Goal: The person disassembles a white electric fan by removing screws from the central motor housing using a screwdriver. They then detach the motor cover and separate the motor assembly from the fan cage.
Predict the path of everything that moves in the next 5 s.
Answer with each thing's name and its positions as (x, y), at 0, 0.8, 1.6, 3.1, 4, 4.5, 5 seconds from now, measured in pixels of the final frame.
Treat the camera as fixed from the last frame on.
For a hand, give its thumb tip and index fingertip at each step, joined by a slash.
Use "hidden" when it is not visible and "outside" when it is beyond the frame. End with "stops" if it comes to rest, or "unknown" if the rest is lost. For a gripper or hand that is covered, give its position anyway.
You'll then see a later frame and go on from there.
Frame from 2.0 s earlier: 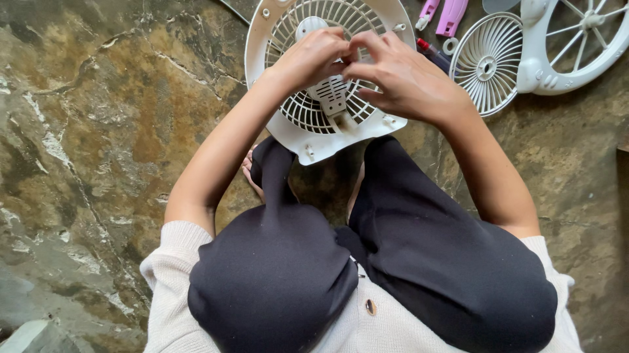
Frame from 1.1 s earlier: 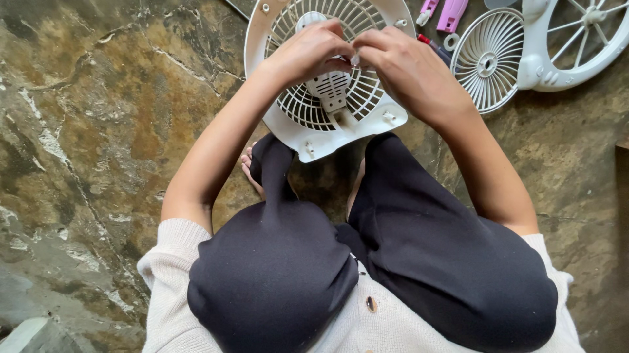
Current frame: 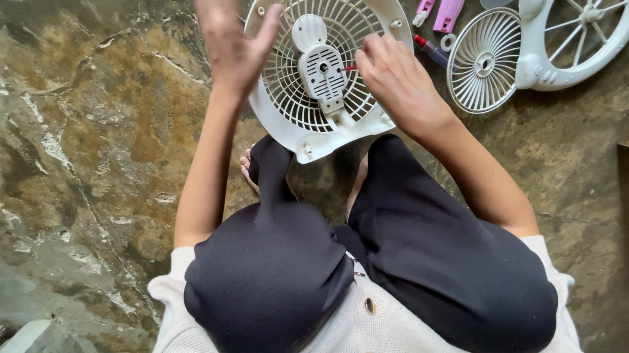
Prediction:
white fan cage with motor housing: (325, 69) (347, 24) (349, 60) (325, 64) (324, 79) stops
small red screwdriver with clear handle: (358, 69) (371, 57) hidden (400, 64) (363, 75) (357, 78) (354, 78)
left hand: (286, 19)/outside (313, 73)/(328, 33) (359, 138)/(375, 127) (241, 59)/(242, 32) (256, 64)/(259, 48) stops
right hand: (381, 73)/(368, 53) (368, 64)/(373, 61) (368, 48)/(362, 36) (384, 72)/(382, 57) (367, 80)/(370, 72) (363, 83)/(367, 79) (362, 83)/(366, 79)

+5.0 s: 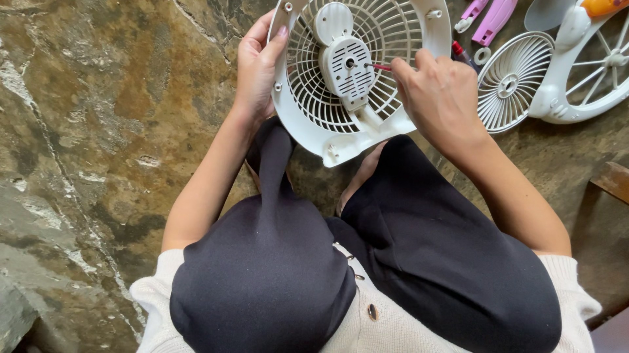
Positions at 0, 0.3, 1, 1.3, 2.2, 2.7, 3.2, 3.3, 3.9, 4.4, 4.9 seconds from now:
small red screwdriver with clear handle: (390, 69) (387, 69) (378, 67) (384, 69) (384, 71) (369, 68) (363, 58) (352, 65) (367, 55) (361, 70) (374, 45)
left hand: (284, 30)/(291, 8) (284, 32)/(290, 10) (286, 32)/(292, 9) (283, 32)/(294, 18) (280, 34)/(291, 26) (284, 34)/(293, 24) (283, 32)/(291, 17) (283, 33)/(292, 18) (288, 34)/(293, 20) (289, 32)/(294, 19) (289, 35)/(293, 14)
right hand: (398, 76)/(403, 73) (404, 82)/(401, 72) (411, 85)/(406, 72) (409, 83)/(410, 72) (397, 80)/(407, 77) (399, 77)/(400, 70) (356, 71)/(375, 67) (354, 70)/(370, 69) (360, 56)/(378, 66) (369, 73)/(369, 57) (341, 90)/(376, 52)

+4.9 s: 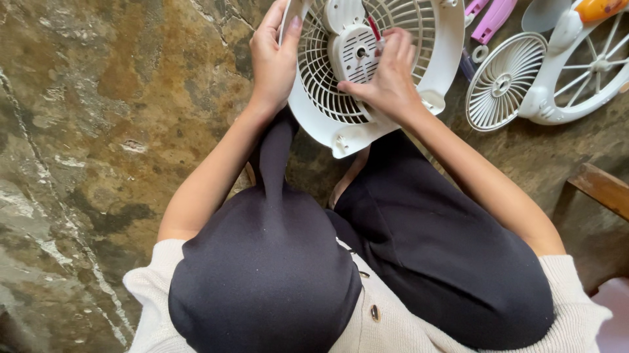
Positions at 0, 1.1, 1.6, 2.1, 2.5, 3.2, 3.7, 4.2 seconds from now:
small red screwdriver with clear handle: (378, 37) (388, 45) (416, 19) (376, 72) (369, 71) (361, 74) (353, 79) (365, 79)
left hand: (298, 18)/outside (294, 23)/(294, 1) (295, 21)/outside (293, 21)/outside (294, 21)/outside (300, 28)/outside (299, 25)/outside (291, 27)/outside
right hand: (342, 82)/(380, 45) (339, 81)/(380, 50) (413, 45)/(418, 40) (383, 83)/(403, 84) (374, 80)/(393, 82) (375, 89)/(374, 79) (374, 91)/(379, 84) (405, 88)/(398, 72)

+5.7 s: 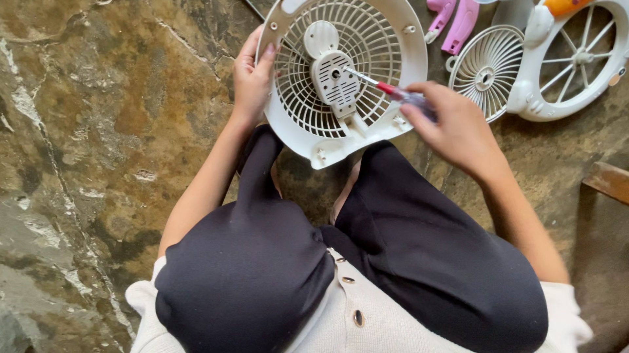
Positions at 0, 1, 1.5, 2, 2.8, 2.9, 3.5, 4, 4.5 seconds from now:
large screwdriver with dark blue and red handle: (403, 96) (337, 85) (336, 92) (327, 95) (331, 99) (332, 99) (336, 102) hidden hidden
left hand: (272, 47)/(272, 23) (276, 49)/(272, 25) (275, 50)/(273, 29) (277, 52)/(276, 32) (354, 112)/(356, 98) (354, 114)/(357, 98) (356, 111)/(342, 105) (329, 116)/(333, 105) (341, 97)/(334, 102)
right hand: (407, 110)/(412, 92) (352, 94)/(356, 96) (353, 110)/(354, 96) (345, 111)/(335, 90) (334, 109)/(322, 95) (342, 112)/(317, 90) (359, 111)/(344, 129) (302, 116)/(335, 120) (327, 97)/(314, 115)

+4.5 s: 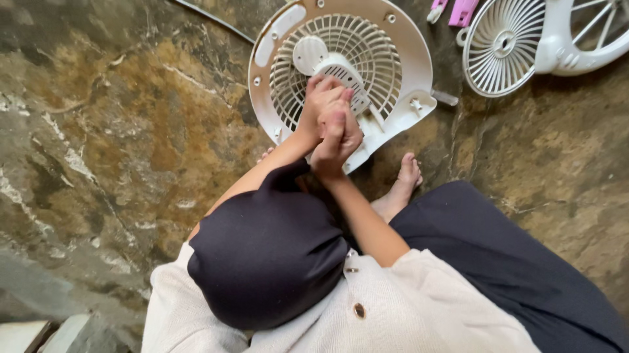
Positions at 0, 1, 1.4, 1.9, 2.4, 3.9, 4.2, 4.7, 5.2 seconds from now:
white fan cage with motor housing: (340, 77) (341, 59) (340, 65) (336, 58) (341, 65) (339, 64) (340, 62) (338, 54) (337, 56)
left hand: (355, 97)/(350, 103) (364, 91)/(357, 89) (355, 92)/(354, 88) (359, 93)/(361, 83) (355, 89)/(352, 80) (359, 100)/(369, 83) (363, 84)/(365, 64) (361, 82)/(368, 69) (364, 73)/(360, 64)
right hand: (337, 109)/(328, 127) (375, 67)/(353, 92) (347, 67)/(363, 94) (363, 71)/(342, 93) (338, 70)/(359, 92) (330, 86)/(351, 101) (337, 60)/(363, 81) (353, 78)/(340, 94) (363, 39)/(362, 61)

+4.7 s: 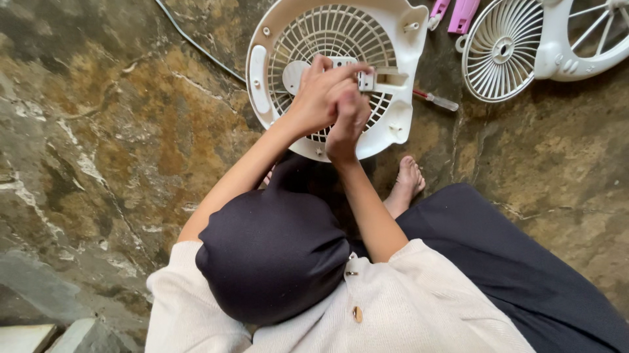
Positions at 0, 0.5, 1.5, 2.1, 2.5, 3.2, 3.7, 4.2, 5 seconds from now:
large screwdriver with dark blue and red handle: hidden (351, 88) hidden hidden (367, 79) (350, 98) (351, 93) (352, 89) (387, 85)
left hand: (356, 100)/(363, 88) (360, 93)/(357, 84) (360, 92)/(358, 74) (358, 112)/(365, 88) (353, 97)/(358, 68) (320, 102)/(323, 50) (320, 102)/(323, 52) (320, 102)/(323, 52) (318, 103)/(328, 49)
right hand: (347, 96)/(335, 111) (355, 61)/(355, 81) (325, 61)/(316, 56) (344, 89)/(335, 98) (351, 72)/(351, 66) (354, 121)/(341, 96) (356, 95)/(346, 72) (380, 100)/(376, 87) (421, 101)/(410, 76)

